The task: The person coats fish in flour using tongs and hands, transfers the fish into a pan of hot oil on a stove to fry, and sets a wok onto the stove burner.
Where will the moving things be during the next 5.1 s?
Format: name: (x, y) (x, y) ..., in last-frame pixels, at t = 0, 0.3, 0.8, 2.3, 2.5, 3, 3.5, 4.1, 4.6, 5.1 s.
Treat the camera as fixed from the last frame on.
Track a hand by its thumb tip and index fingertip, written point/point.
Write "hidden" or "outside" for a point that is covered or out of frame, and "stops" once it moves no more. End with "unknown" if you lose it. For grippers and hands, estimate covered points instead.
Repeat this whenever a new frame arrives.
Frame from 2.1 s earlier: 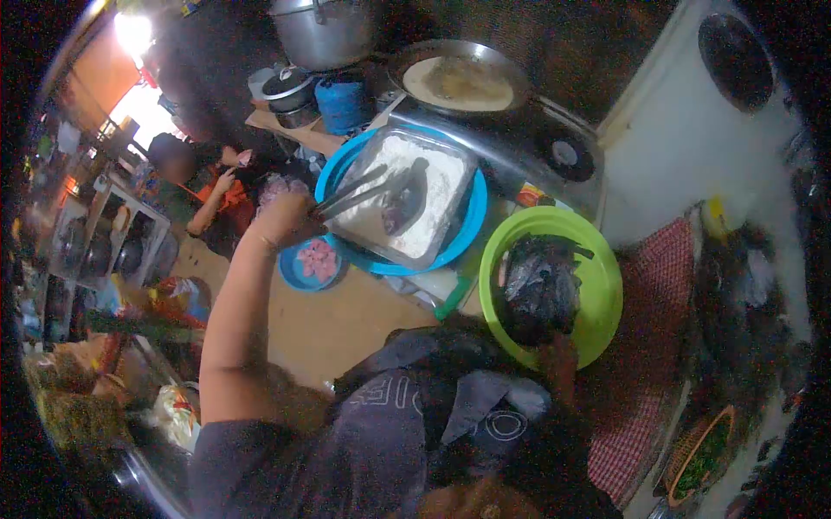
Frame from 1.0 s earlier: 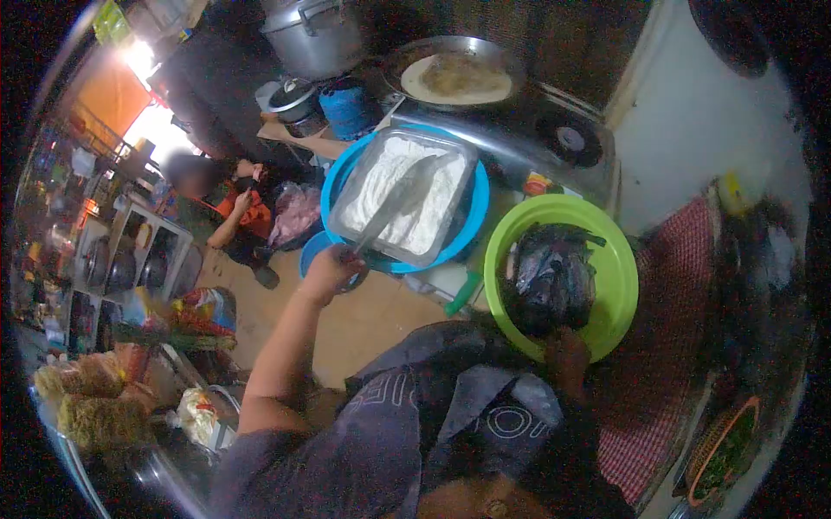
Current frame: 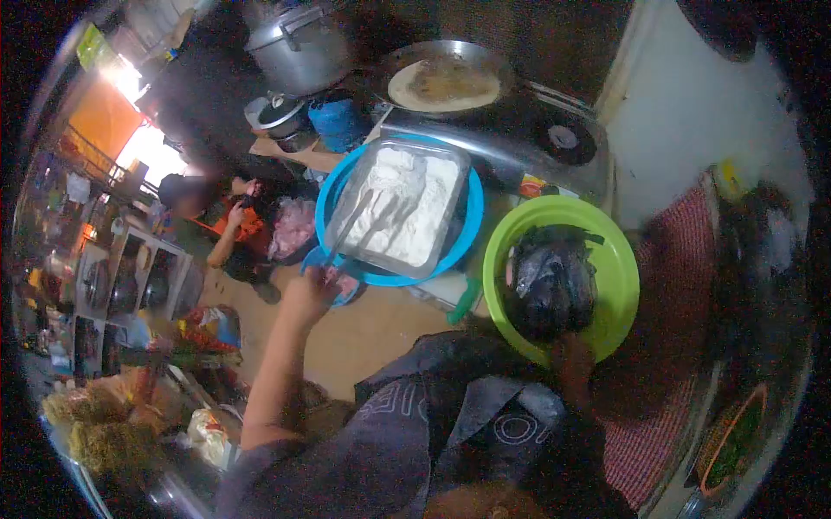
small whole fish: (396, 178) (400, 178) (399, 200) (373, 188) (373, 190) (400, 200) (390, 185) (389, 187) (392, 175) (382, 164)
left hand: (338, 281)/(323, 275) (351, 279)/(336, 269) (348, 280)/(336, 272) (324, 265)/(323, 269) (326, 272)/(325, 269) (341, 267)/(330, 255) (333, 254)/(325, 252) (331, 267)/(327, 258) (342, 270)/(335, 257) (339, 274)/(334, 262)

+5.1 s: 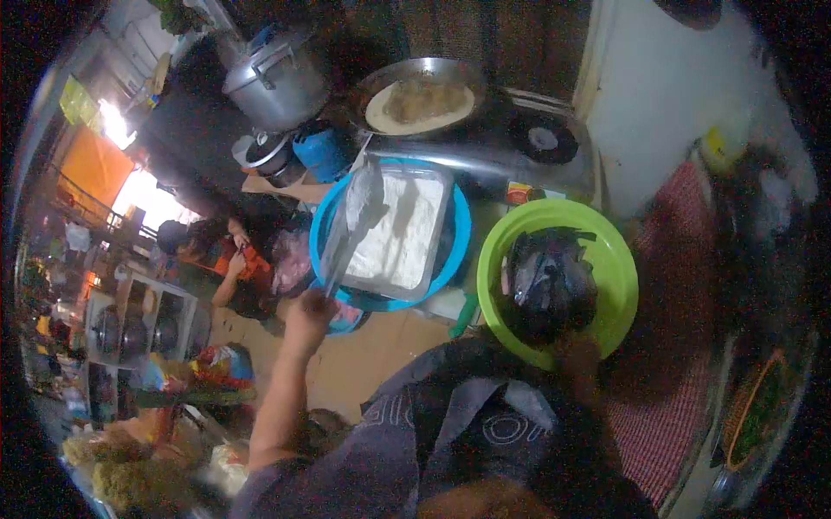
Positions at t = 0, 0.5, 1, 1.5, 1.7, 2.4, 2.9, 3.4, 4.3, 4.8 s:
metal tongs with red handle: (341, 254) (344, 139) (370, 106) (373, 105) (368, 99) (374, 117) (375, 237) (363, 286) (451, 299) (466, 303)
small whole fish: (365, 195) (369, 94) (384, 97) (383, 100) (396, 96) (396, 96) hidden hidden hidden hidden
left hand: (335, 306)/(330, 295) (331, 174)/(326, 172) (361, 129)/(359, 124) (366, 122)/(359, 115) (361, 123)/(355, 115) (364, 155)/(361, 156) (373, 285)/(371, 289) (369, 337)/(366, 337) (426, 351)/(418, 332) (435, 354)/(425, 331)
right hand: (559, 345)/(569, 341) (557, 346)/(567, 341) (559, 349)/(568, 344) (557, 347)/(565, 342) (557, 351)/(566, 345) (559, 362)/(565, 352) (585, 293)/(590, 278) (578, 310)/(581, 296) (550, 322)/(562, 302) (546, 314)/(567, 290)

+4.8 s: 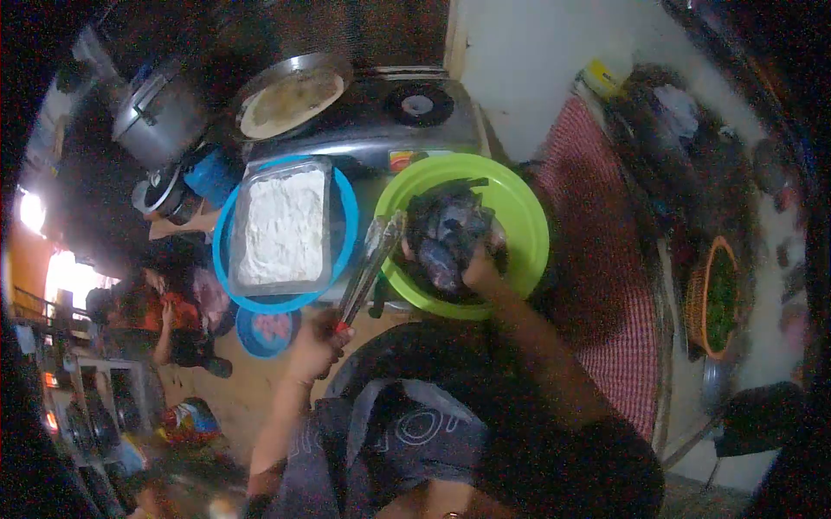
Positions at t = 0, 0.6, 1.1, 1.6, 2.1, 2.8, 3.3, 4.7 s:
metal tongs with red handle: (367, 274) (381, 273) (256, 287) (243, 304) (256, 277) (265, 266) (267, 265) (291, 258)
small whole fish: (469, 245) (472, 240) (369, 216) (268, 229) (269, 228) (290, 224) (282, 227) (263, 225)
left hand: (352, 333)/(338, 314) (361, 331)/(353, 323) (276, 336)/(275, 330) (264, 356)/(258, 355) (258, 320)/(248, 317) (274, 316)/(262, 314) (273, 317)/(260, 313) (280, 280)/(290, 289)
right hand: (461, 267)/(475, 239) (479, 243)/(471, 237) (368, 214)/(362, 215) (280, 227)/(288, 210) (443, 260)/(445, 246) (480, 277)/(482, 268) (475, 280)/(478, 270) (482, 283)/(482, 269)

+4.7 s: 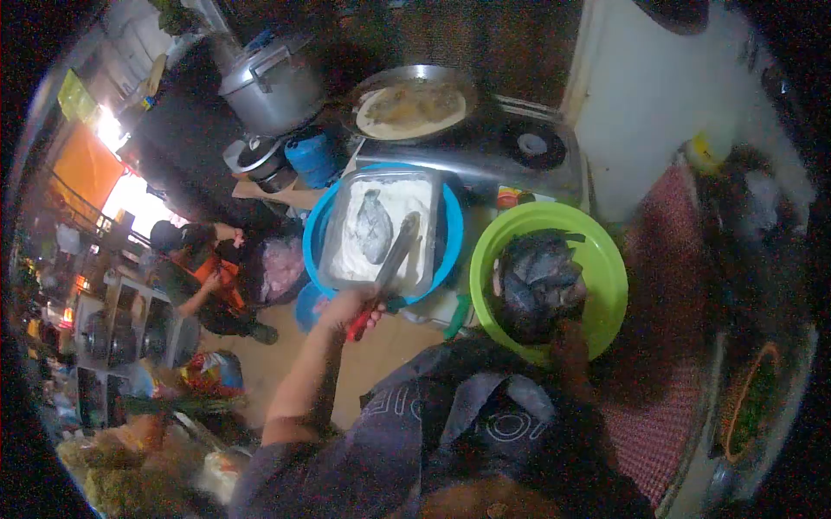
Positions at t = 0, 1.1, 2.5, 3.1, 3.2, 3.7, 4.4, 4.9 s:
metal tongs with red handle: (392, 266) (359, 266) (348, 251) (346, 251) (338, 242) (348, 147) (378, 119) (367, 123)
small whole fish: (373, 227) (386, 227) (372, 199) (367, 204) (359, 184) (376, 105) (419, 107) (406, 123)
left hand: (376, 284)/(383, 295) (359, 314)/(345, 311) (345, 301)/(335, 298) (346, 295)/(340, 293) (335, 291)/(328, 287) (317, 186)/(311, 178) (347, 138)/(347, 128) (333, 126)/(333, 124)

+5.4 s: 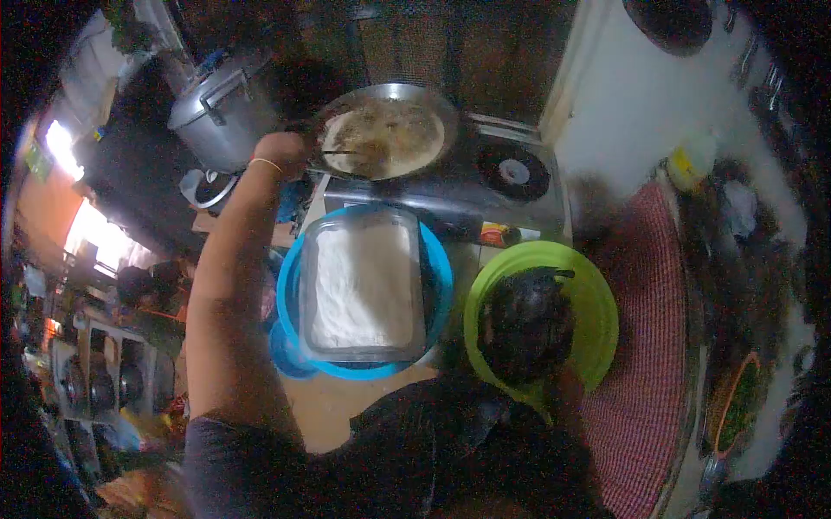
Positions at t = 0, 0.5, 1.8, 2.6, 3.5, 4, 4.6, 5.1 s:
metal tongs with red handle: (330, 151) (355, 163) (337, 162) (361, 219) (321, 348) (319, 347) (356, 349) (360, 342)
small whole fish: hidden hidden hidden (545, 335) (517, 338) (355, 280) (359, 293) (376, 294)
left hand: (295, 166)/(295, 162) (325, 166)/(326, 168) (303, 167)/(297, 168) (355, 261)/(350, 259) (340, 397)/(338, 393) (340, 397)/(333, 389) (356, 398)/(339, 388) (359, 395)/(343, 387)
right hand: (547, 379)/(552, 369) (547, 384)/(552, 375) (546, 385)/(548, 373) (548, 358)/(550, 351) (537, 344)/(531, 329) (371, 292)/(382, 275) (472, 339)/(476, 326) (528, 364)/(532, 354)

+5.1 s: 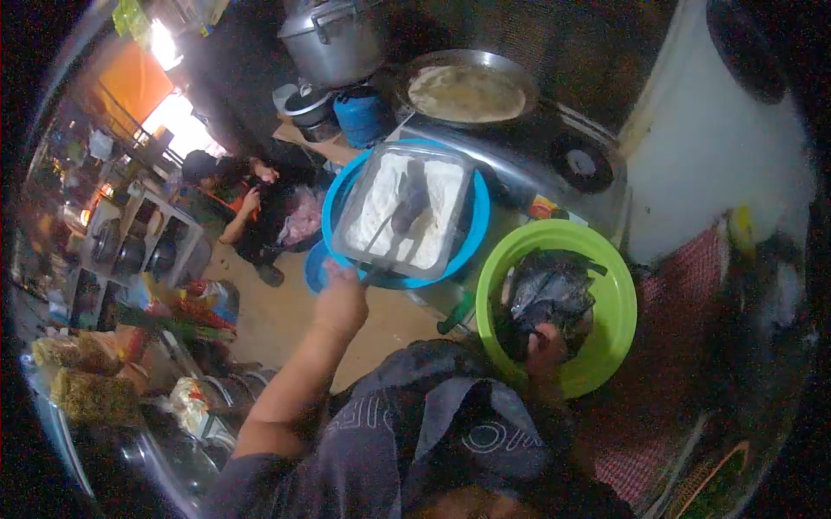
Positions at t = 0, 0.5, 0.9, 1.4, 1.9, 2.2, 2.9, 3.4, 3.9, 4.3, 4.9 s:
metal tongs with red handle: (380, 244) (380, 237) (379, 237) (385, 233) (372, 240) (408, 220) (368, 222) (371, 236) (385, 239) (365, 245) (367, 238)
small whole fish: (410, 201) (407, 193) (413, 209) (416, 202) (390, 200) (390, 202) (395, 204) (403, 195) (416, 209) (403, 203) (409, 203)
left hand: (359, 291)/(349, 280) (366, 290)/(361, 286) (362, 287)/(349, 268) (361, 280)/(357, 272) (351, 287)/(349, 286) (400, 253)/(396, 272) (353, 270)/(349, 260) (349, 284)/(339, 266) (361, 289)/(357, 273) (343, 289)/(331, 274) (348, 280)/(341, 278)
right hand: (531, 336)/(538, 328) (545, 355)/(548, 349) (545, 351)/(547, 348) stops

